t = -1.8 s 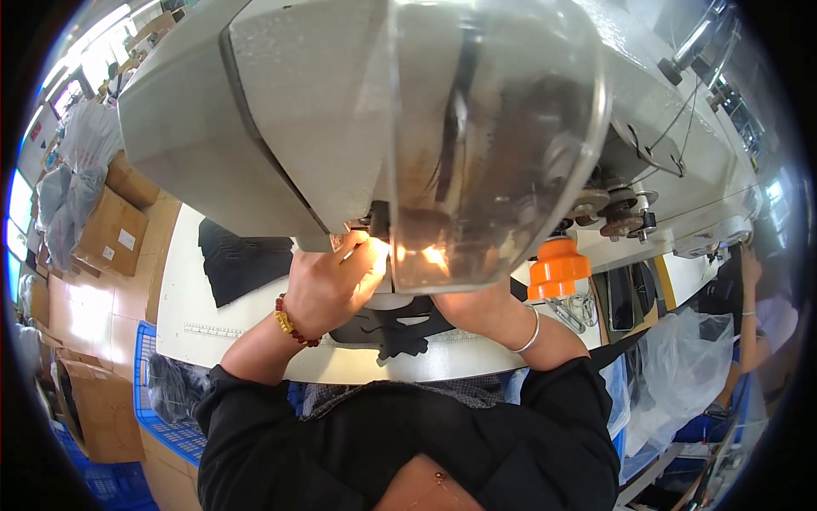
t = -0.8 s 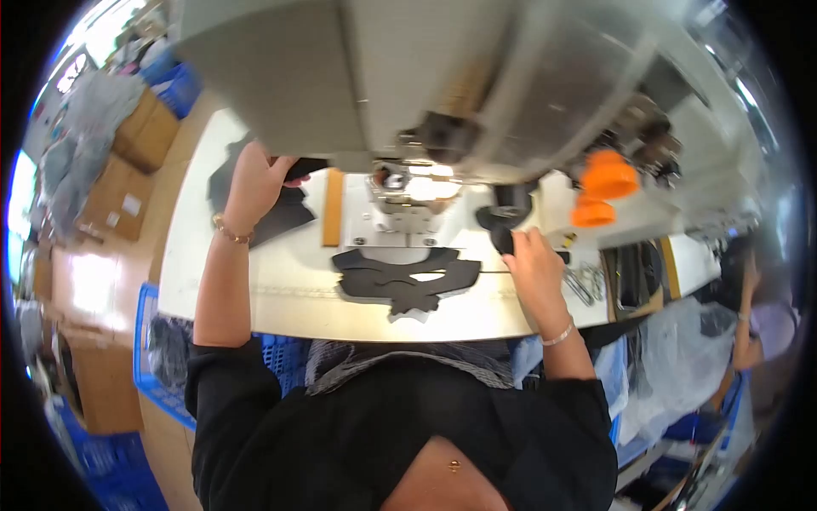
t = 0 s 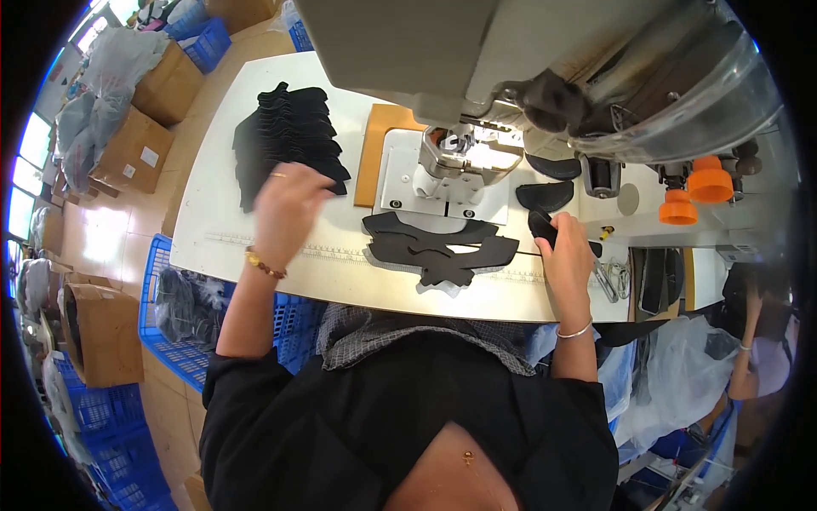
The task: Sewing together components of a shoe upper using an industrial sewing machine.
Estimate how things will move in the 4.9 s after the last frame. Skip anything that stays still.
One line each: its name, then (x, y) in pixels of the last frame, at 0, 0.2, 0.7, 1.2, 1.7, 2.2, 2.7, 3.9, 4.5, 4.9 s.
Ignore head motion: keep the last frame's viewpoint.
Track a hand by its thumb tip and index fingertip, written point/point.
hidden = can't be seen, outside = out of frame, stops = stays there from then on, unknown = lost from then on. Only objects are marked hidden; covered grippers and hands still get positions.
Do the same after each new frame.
black half-moon heel piece: (541, 227) (534, 226) (502, 199) hidden hidden hidden hidden hidden hidden hidden
long black tabbed shoe upper piece: (434, 261) (434, 261) (427, 255) (483, 253) (486, 215) (479, 211) hidden (486, 208) (482, 220) (493, 248)
left hand: (323, 198)/(322, 186) (393, 236)/(395, 225) (387, 226)/(393, 218) (439, 200)/(461, 192) (426, 188)/(437, 180) (418, 186)/(439, 171) (450, 199)/(450, 179) (450, 198)/(463, 183) (416, 188)/(436, 175) (445, 188)/(461, 176)
right hand: (542, 242)/(556, 225) (542, 234)/(551, 222) (523, 200)/(523, 186) (513, 195)/(514, 193) (507, 199)/(530, 207) (510, 197)/(532, 203) (514, 206)/(516, 163) (507, 195)/(535, 201) (502, 219)/(499, 218) (509, 222)/(518, 212)

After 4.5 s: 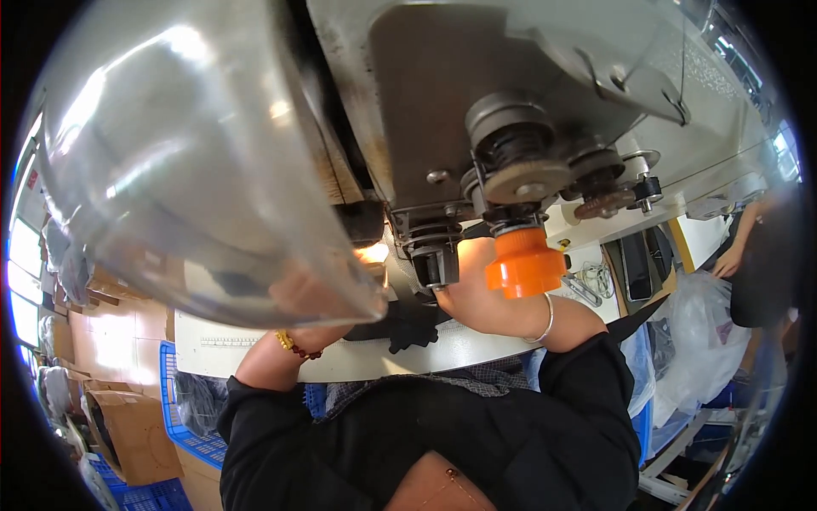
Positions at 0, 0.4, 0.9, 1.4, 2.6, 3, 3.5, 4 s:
long black tabbed shoe upper piece: (406, 291) (413, 320) (415, 306) (385, 300) (390, 285) (404, 297) hidden hidden
left hand: (352, 271)/(365, 255) (365, 273)/(370, 261) (360, 272)/(371, 260) (350, 270)/(359, 254) (360, 271)/(367, 263) (375, 282)/(383, 274) (381, 286)/(389, 275) (366, 264)/(376, 248)
right hand: (430, 282)/(426, 282) (438, 281)/(442, 270) (432, 288)/(435, 276) (429, 285)/(430, 266) (437, 245)/(444, 246) (440, 258)/(437, 246) (436, 267)/(419, 262) (421, 276)/(420, 257)

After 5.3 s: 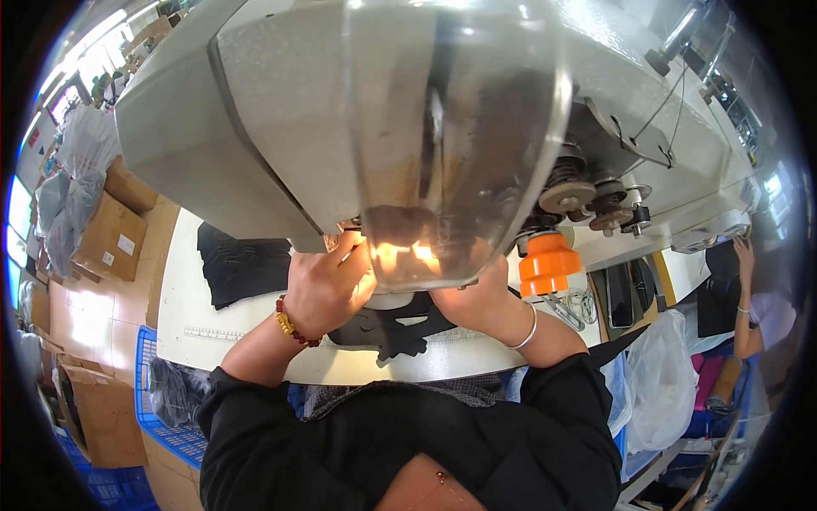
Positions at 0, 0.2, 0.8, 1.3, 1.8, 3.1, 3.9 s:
long black tabbed shoe upper piece: (391, 336) (391, 336) (391, 336) (391, 336) (391, 336) (398, 295) (407, 307)
left hand: (367, 265)/(363, 255) (361, 269)/(359, 260) (320, 200)/(323, 185) (223, 291)/(224, 288) (314, 310)/(317, 302) (365, 277)/(362, 268) (357, 277)/(367, 261)
right hand: (435, 270)/(419, 258) (437, 275)/(422, 268) (487, 294)/(498, 286) (491, 294)/(505, 277) (496, 280)/(502, 277) (428, 271)/(461, 274) (448, 261)/(459, 252)

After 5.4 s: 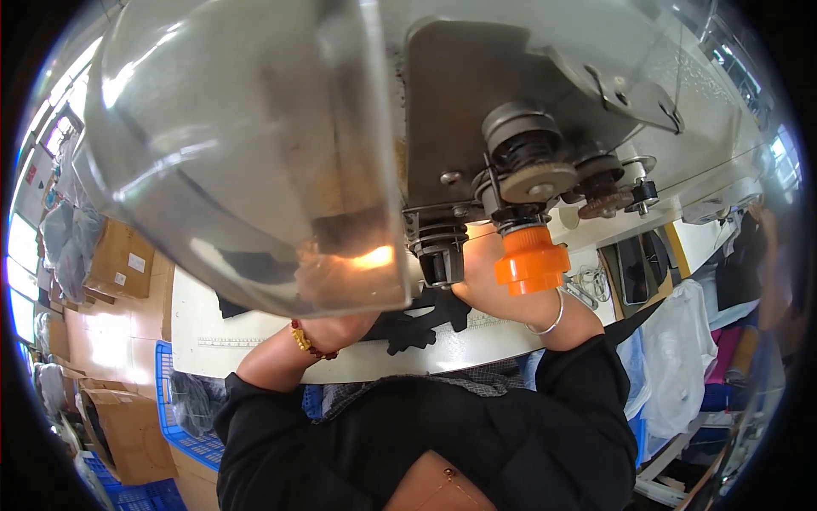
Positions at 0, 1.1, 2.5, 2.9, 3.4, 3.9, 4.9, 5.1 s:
long black tabbed shoe upper piece: (424, 296) (419, 307) (403, 293) (392, 284) (401, 298) hidden hidden hidden
left hand: (379, 271)/(388, 253) (374, 280)/(378, 263) (364, 275)/(366, 266) (350, 279)/(363, 258) (377, 289)/(388, 276) (386, 290)/(397, 274) (373, 276)/(377, 251) (376, 273)/(376, 249)
right hand: (432, 278)/(441, 275) (436, 284)/(428, 279) (417, 288)/(413, 278) (423, 278)/(421, 265) (437, 264)/(419, 258) (426, 275)/(424, 264) (435, 270)/(424, 262) (423, 270)/(420, 249)

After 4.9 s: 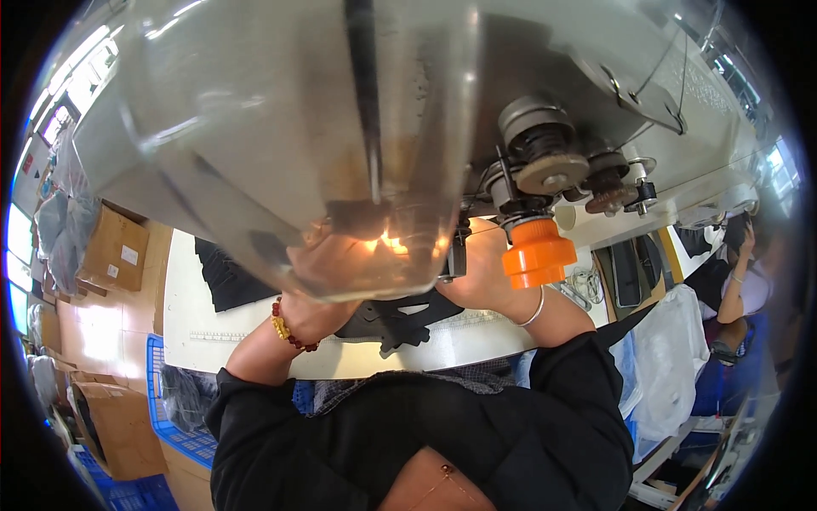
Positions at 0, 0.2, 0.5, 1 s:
left hand: (368, 271)/(372, 247) (370, 268)/(371, 244) (361, 263)/(362, 247) (348, 232)/(347, 223)
right hand: (429, 266)/(419, 258) (418, 266)/(415, 245) (426, 253)/(409, 239) (458, 259)/(450, 249)

